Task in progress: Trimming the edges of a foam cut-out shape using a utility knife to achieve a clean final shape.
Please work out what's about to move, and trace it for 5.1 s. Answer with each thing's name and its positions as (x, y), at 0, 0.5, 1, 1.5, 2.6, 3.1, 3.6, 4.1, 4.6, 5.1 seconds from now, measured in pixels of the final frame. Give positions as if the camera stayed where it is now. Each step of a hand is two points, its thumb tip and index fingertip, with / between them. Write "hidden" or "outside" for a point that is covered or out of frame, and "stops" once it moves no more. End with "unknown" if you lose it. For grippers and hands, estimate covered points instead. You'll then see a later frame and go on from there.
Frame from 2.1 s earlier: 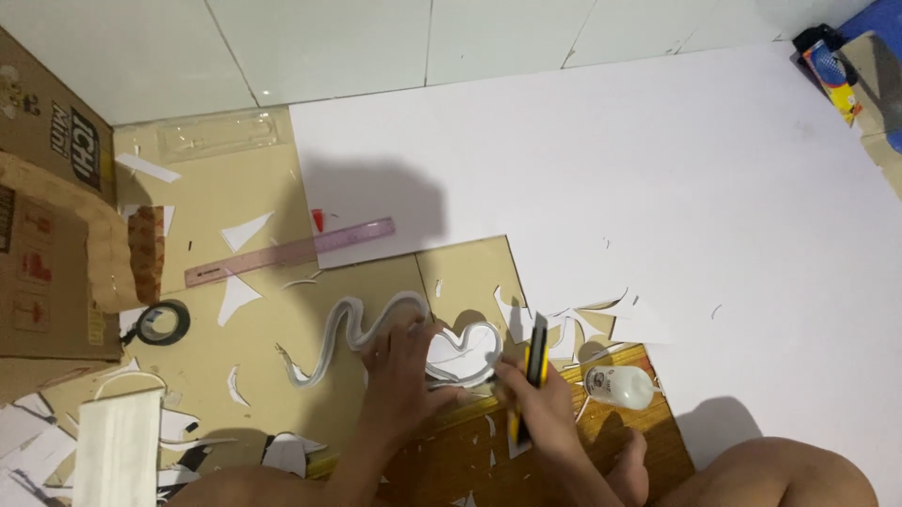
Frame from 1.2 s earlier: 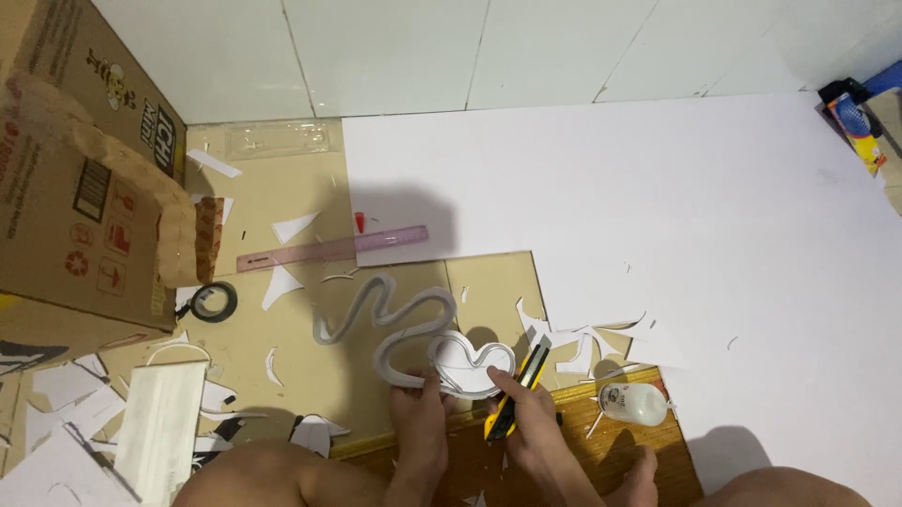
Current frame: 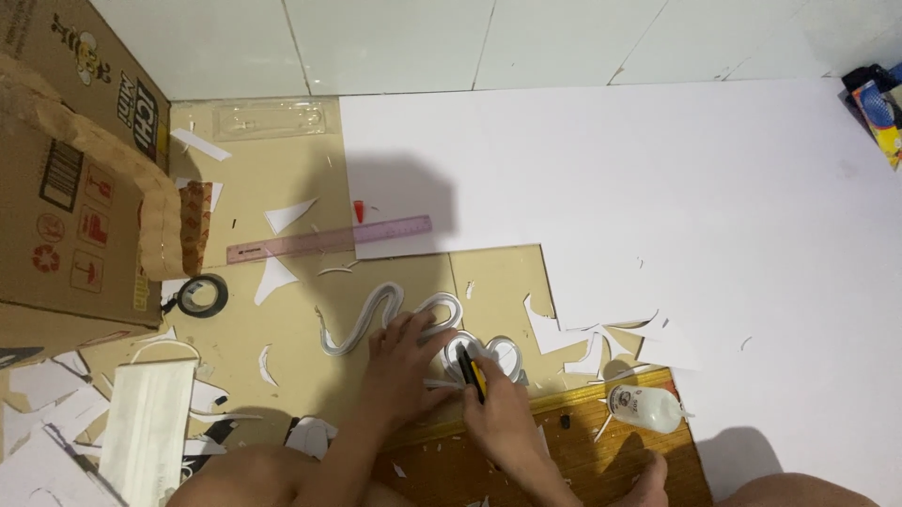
white wavy foam cut-out with heart: (426, 331) (429, 333) (427, 333) (430, 334) (431, 337) (431, 334) (431, 336) (427, 335) (398, 326) (394, 324)
yellow and black utility knife: (475, 382) (475, 388) (472, 391) (474, 389) (516, 394) (513, 392) (514, 394) (522, 383) (480, 389) (485, 388)
left hand: (449, 392)/(450, 333) (435, 379)/(451, 333) (439, 369)/(450, 338) (441, 367)/(449, 339) (445, 371)/(452, 342) (445, 371)/(451, 343) (445, 372)/(448, 343) (446, 381)/(444, 337) (440, 395)/(447, 341) (442, 395)/(447, 342)
right hand: (474, 395)/(475, 357) (471, 388)/(462, 378) (469, 392)/(461, 365) (475, 400)/(468, 378) (524, 413)/(505, 392) (524, 406)/(504, 389) (526, 408)/(504, 385) (533, 399)/(509, 376) (486, 401)/(467, 388) (486, 400)/(465, 382)

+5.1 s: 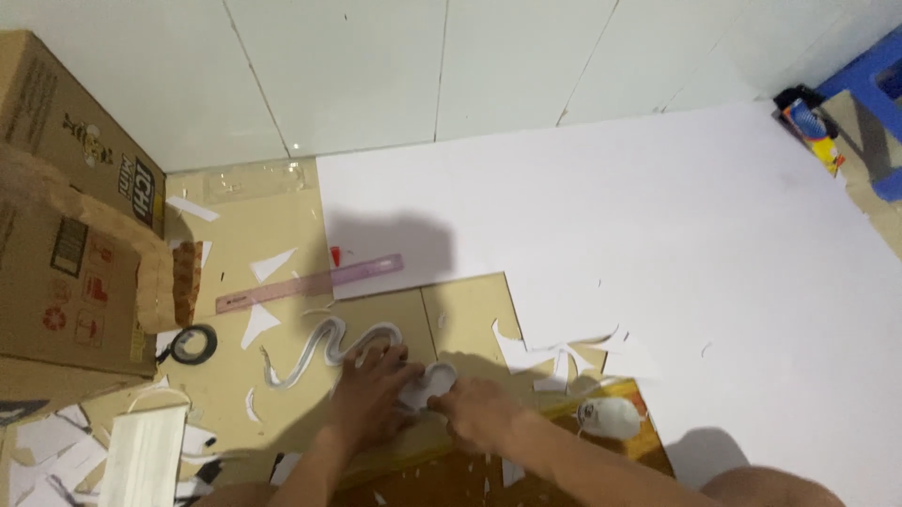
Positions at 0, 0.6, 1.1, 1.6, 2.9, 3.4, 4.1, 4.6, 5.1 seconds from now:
white wavy foam cut-out with heart: (366, 353) (360, 345) (364, 350) (365, 350) (366, 352) (371, 356) (373, 357) (382, 357) (390, 356)
yellow and black utility knife: (454, 408) (470, 377) (468, 372) (469, 365) (478, 339) (520, 350) (491, 363) (500, 338) (504, 331)
left hand: (416, 419)/(418, 367) (418, 420)/(417, 359) (422, 424)/(419, 365) (426, 421)/(421, 360) (429, 423)/(422, 361) (448, 409)/(432, 356) (443, 399)/(433, 354) (460, 379)/(443, 335) (460, 381)/(448, 333)
right hand: (455, 420)/(436, 405) (459, 395)/(448, 380) (463, 390)/(453, 376) (469, 387)/(453, 375) (481, 361)/(469, 354) (518, 354)/(508, 346) (482, 369)/(491, 375) (491, 342)/(500, 345) (501, 335)/(503, 331)

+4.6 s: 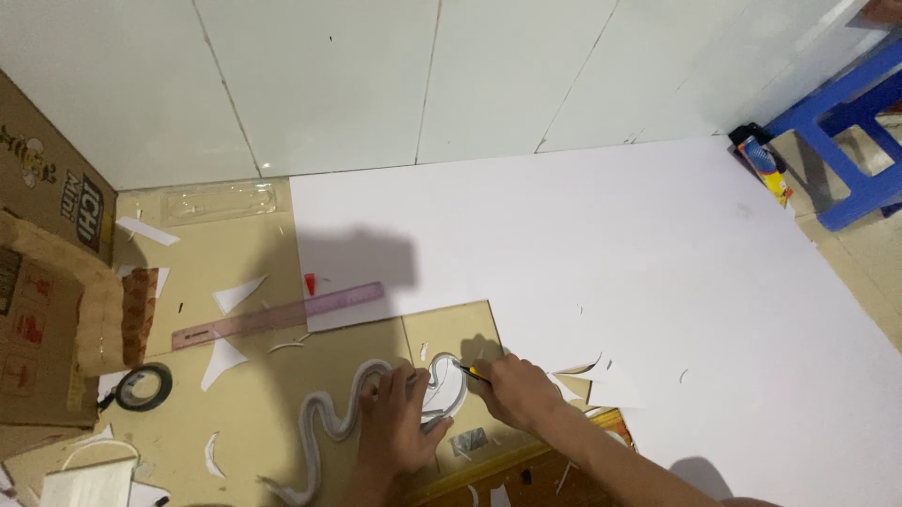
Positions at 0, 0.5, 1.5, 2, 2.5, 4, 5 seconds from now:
yellow and black utility knife: (486, 376) (491, 369) (490, 367) (490, 365) (491, 372) (483, 423) (474, 440)
right hand: (477, 382)/(486, 384) (488, 373)/(489, 369) (491, 368)/(489, 364) (491, 369)/(487, 366) (493, 377)/(490, 367) (467, 415)/(469, 422) (450, 425)/(448, 444)

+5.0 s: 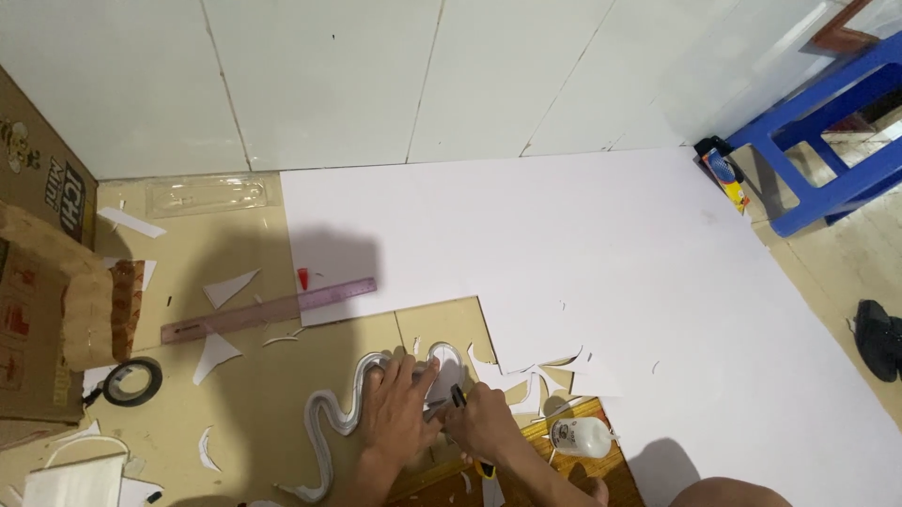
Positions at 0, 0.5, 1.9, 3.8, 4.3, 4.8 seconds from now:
white wavy foam cut-out with heart: (362, 397) (363, 395) (361, 398) (366, 405) (354, 391) (336, 391)
yellow and black utility knife: (471, 427) (471, 425) (489, 428) hidden hidden (584, 471)
left hand: (449, 409)/(431, 359) (448, 405)/(432, 358) (432, 427)/(417, 365) (435, 413)/(441, 408) (414, 421)/(413, 394) (423, 447)/(411, 390)
right hand: (447, 414)/(445, 431) (449, 414)/(450, 430) (481, 421)/(479, 411) unknown

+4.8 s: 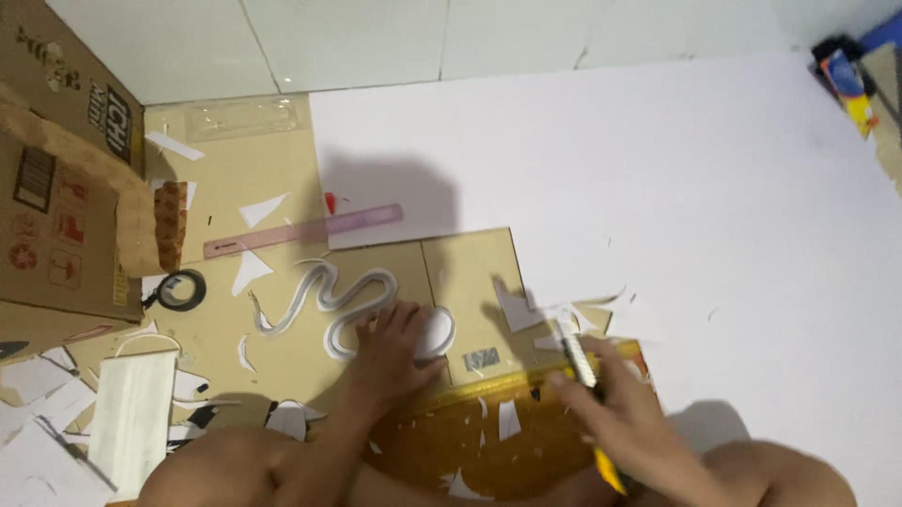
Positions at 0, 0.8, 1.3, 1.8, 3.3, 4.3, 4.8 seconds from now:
yellow and black utility knife: (592, 401) (482, 313) (486, 308) (486, 309) (483, 327) (453, 361) hidden
left hand: (439, 365)/(429, 313) (431, 349)/(419, 300) stops
right hand: (560, 378)/(564, 352) (452, 311)/(464, 302) (451, 312)/(464, 298) (452, 310)/(468, 302) (470, 340)/(474, 331) (439, 341)/(434, 354) unknown

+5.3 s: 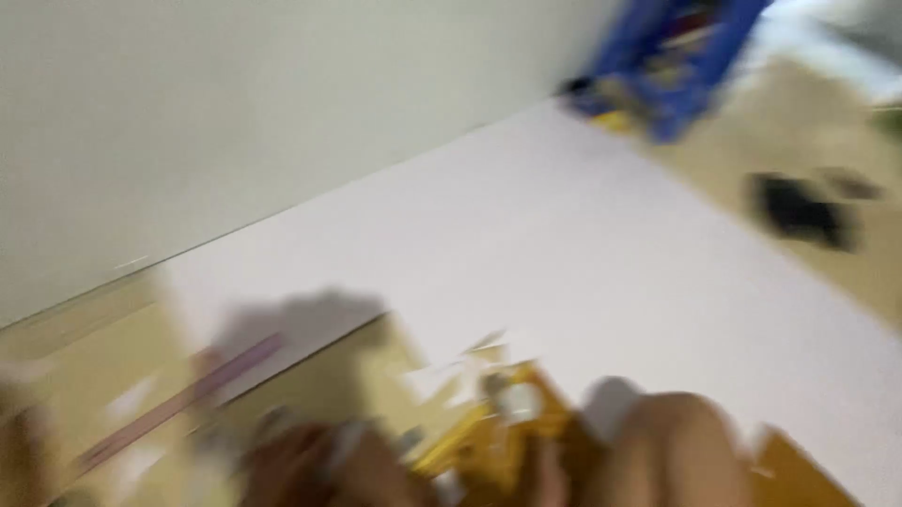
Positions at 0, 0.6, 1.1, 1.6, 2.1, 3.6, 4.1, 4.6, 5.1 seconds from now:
yellow and black utility knife: hidden (483, 446) (426, 442) (420, 437) (407, 436) (428, 468) (427, 476) (426, 489) outside
right hand: (375, 460)/(378, 445) (472, 417)/(471, 407) (419, 413)/(416, 415) (419, 409)/(412, 412) (409, 407)/(403, 415) (415, 444)/(415, 457) (414, 448)/(408, 448) (414, 458)/(423, 460) (493, 504)/(499, 503)

